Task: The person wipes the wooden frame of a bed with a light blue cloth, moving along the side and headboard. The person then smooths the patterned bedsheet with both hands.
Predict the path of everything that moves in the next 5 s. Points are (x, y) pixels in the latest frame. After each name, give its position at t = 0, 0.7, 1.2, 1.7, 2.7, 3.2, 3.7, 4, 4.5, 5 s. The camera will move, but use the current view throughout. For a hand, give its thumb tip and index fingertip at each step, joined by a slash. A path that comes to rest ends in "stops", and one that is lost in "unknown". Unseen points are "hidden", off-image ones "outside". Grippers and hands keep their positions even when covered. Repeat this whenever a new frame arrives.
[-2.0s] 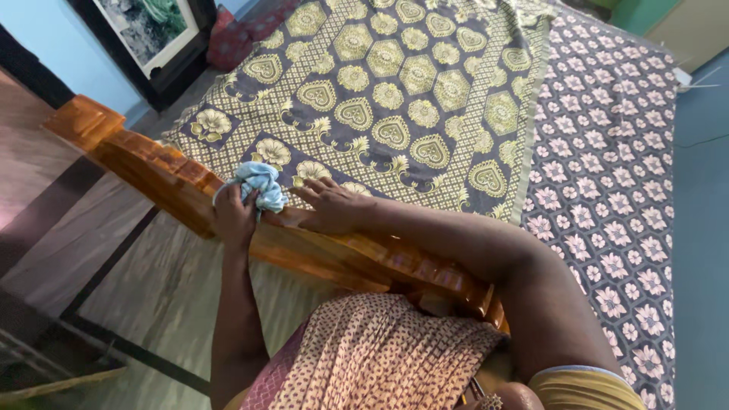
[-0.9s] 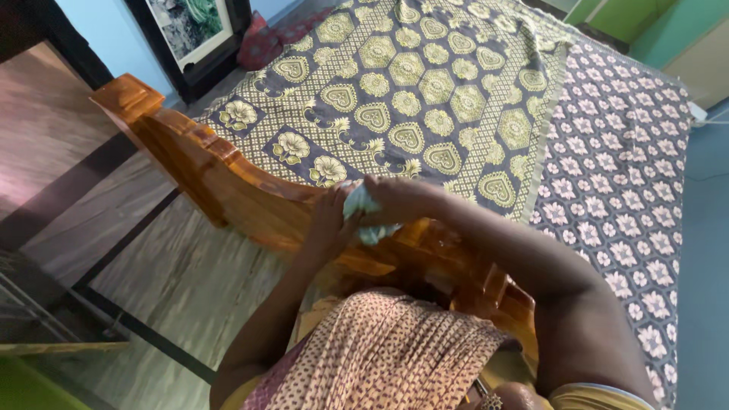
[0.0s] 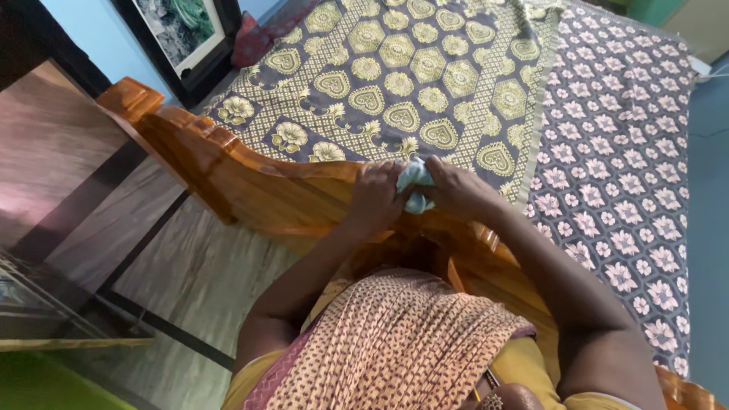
light blue cloth: (415, 182) (486, 218) (543, 270) (572, 312) (595, 340) (592, 342) (640, 355) (644, 352) (683, 379) (691, 396)
left hand: (411, 187)/(406, 162) (473, 231)/(484, 193) (530, 280)/(544, 240) (547, 326)/(572, 305) (569, 338)/(579, 326) (571, 350)/(588, 331) (613, 377)/(622, 339) (604, 374)/(621, 338) (640, 392)/(676, 368) outside/(709, 384)
right hand: (418, 188)/(426, 173) (501, 234)/(498, 215) (550, 281)/(553, 270) (571, 342)/(576, 326) (579, 354)/(595, 337) (576, 356)/(592, 342) (624, 382)/(630, 356) (625, 388)/(637, 366) outside/(688, 388) (688, 397)/(694, 387)

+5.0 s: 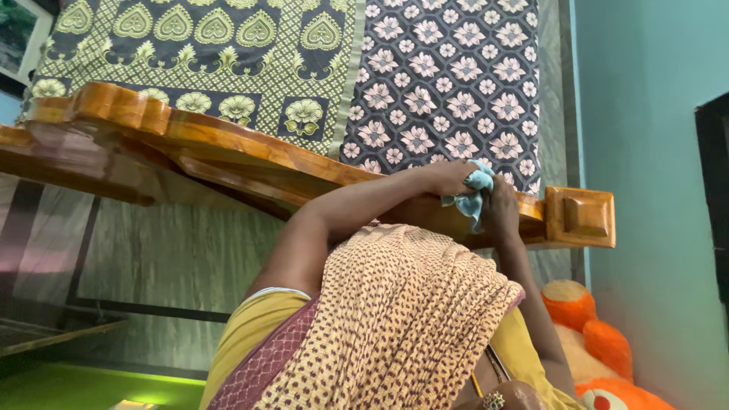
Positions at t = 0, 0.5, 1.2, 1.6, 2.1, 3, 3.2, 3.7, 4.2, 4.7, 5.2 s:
light blue cloth: (475, 190) (509, 198) (542, 207) (539, 217) (596, 211) (616, 218) (620, 214) (593, 188) (580, 218) (617, 205) (567, 194)
left hand: (475, 197)/(480, 173) (484, 210)/(510, 188) (519, 216)/(546, 198) (523, 221)/(539, 209) (550, 222)/(578, 207) (562, 252)/(608, 230) (594, 238)/(617, 220) (575, 214)/(582, 192) (526, 249)/(563, 220) (592, 232)/(615, 206) (554, 216)/(562, 208)
right hand: (484, 192)/(489, 181) (510, 218)/(514, 204) (535, 224)/(546, 214) (550, 233)/(555, 218) (525, 227)/(587, 212) (558, 240)/(608, 233) (579, 235)/(619, 223) (598, 201)/(596, 197) (553, 247)/(573, 237) (605, 226)/(616, 216) (549, 219)/(568, 211)

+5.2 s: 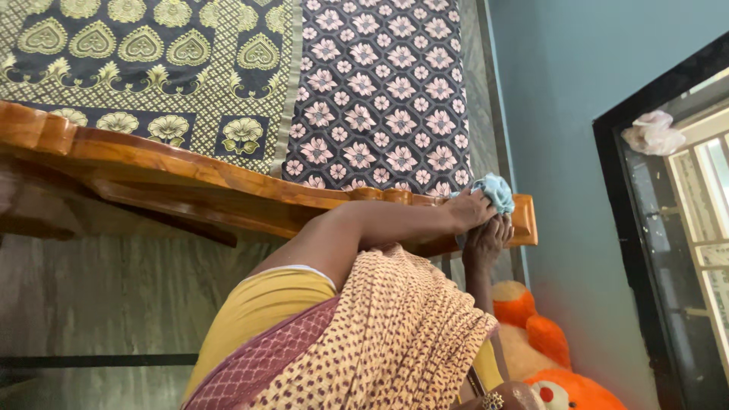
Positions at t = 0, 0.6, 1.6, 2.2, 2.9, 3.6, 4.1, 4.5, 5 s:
light blue cloth: (492, 196) (446, 184) (429, 195) (412, 218) (382, 212) (323, 213) (251, 196) (193, 161) (116, 126)
left hand: (483, 217)/(490, 209) (434, 221)/(442, 198) (412, 231)/(419, 196) (411, 205)/(403, 182) (377, 196)/(369, 182) (303, 188)/(306, 173) (246, 175)/(249, 151) (180, 173)/(185, 146) (82, 116)/(66, 77)
right hand: (479, 220)/(494, 211) (452, 210)/(452, 196) (423, 210)/(431, 195) (418, 179)/(418, 181) (374, 169)/(388, 177) (328, 175)/(327, 162) (244, 165)/(248, 150) (186, 192)/(203, 147) (120, 110)/(112, 76)

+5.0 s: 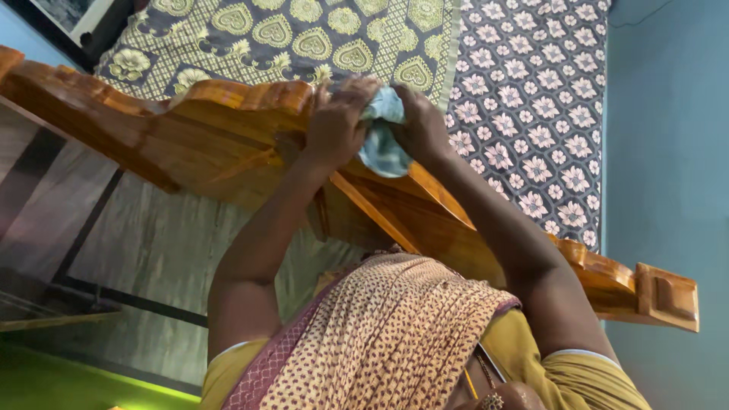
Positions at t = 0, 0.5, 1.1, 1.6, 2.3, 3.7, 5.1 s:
light blue cloth: (384, 129) (347, 100) (364, 110) (387, 129) (478, 203) (574, 243) (697, 286)
left hand: (375, 117)/(377, 82) (347, 124)/(340, 87) (362, 120)/(351, 97) (405, 128)/(386, 113) (480, 235)/(484, 199) (560, 263)/(576, 226) (668, 301)/(693, 275)
right hand: (382, 115)/(391, 86) (324, 161)/(338, 100) (339, 154)/(353, 111) (367, 167)/(381, 129) (465, 230)/(479, 207) (562, 267)/(583, 234) (690, 297)/(726, 283)

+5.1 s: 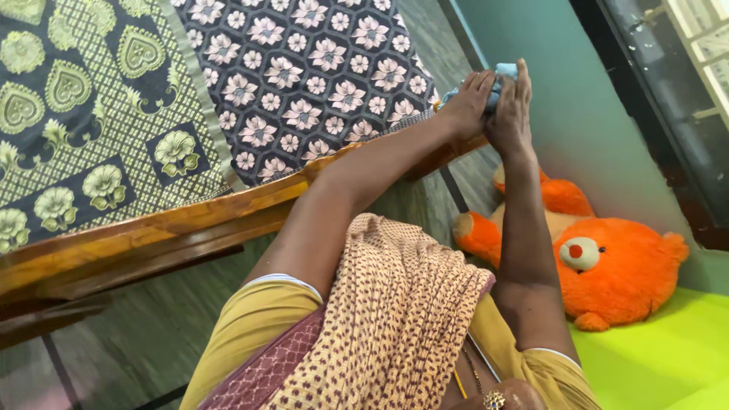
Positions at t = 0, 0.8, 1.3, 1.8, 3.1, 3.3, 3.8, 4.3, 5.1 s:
light blue cloth: (496, 85) (490, 91) (480, 106) (439, 125) (352, 141) (348, 171) (333, 150) (318, 191) (273, 191)
left hand: (488, 114)/(493, 72) (478, 131)/(489, 84) (452, 150)/(471, 116) (426, 164)/(435, 133) (350, 187)/(341, 152) (339, 178)/(326, 141) (330, 191)/(325, 153) (304, 199)/(289, 156) (278, 205)/(255, 175)
right hand: (492, 104)/(507, 70) (477, 131)/(497, 80) (451, 157)/(478, 112) (421, 172)/(439, 133) (350, 191)/(347, 148) (334, 159)/(327, 131) (321, 206)/(316, 155) (294, 188)/(290, 148) (269, 207)/(258, 173)

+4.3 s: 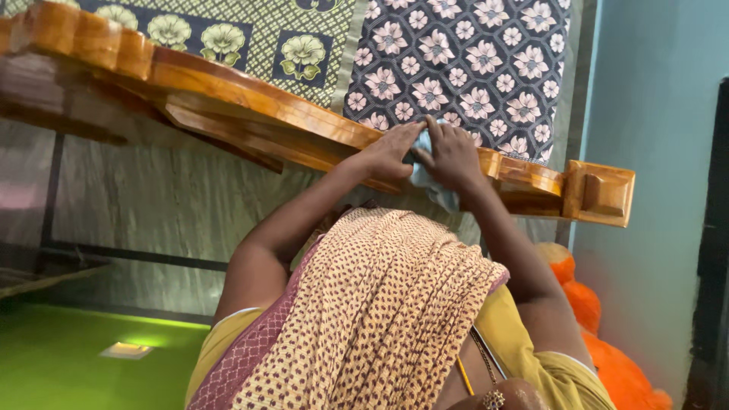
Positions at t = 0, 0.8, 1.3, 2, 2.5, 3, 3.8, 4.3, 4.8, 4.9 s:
light blue cloth: (427, 169) (391, 143) (333, 168) (250, 143) (207, 137) (257, 150) (357, 177) (399, 180) (445, 149) (445, 165)
left hand: (409, 167)/(421, 123) (392, 158)/(391, 120) (351, 118)/(347, 82) (243, 72)/(229, 34) (181, 47)/(160, 10) (269, 80)/(246, 36) (376, 128)/(362, 100) (415, 125)/(409, 114) (462, 165)/(458, 115) (449, 189)/(456, 135)
right hand: (413, 153)/(431, 117) (375, 154)/(386, 119) (331, 128)/(328, 95) (230, 89)/(222, 42) (181, 78)/(173, 25) (243, 93)/(246, 48) (348, 142)/(353, 110) (394, 143)/(400, 135) (443, 152)/(441, 126) (449, 171)/(442, 142)

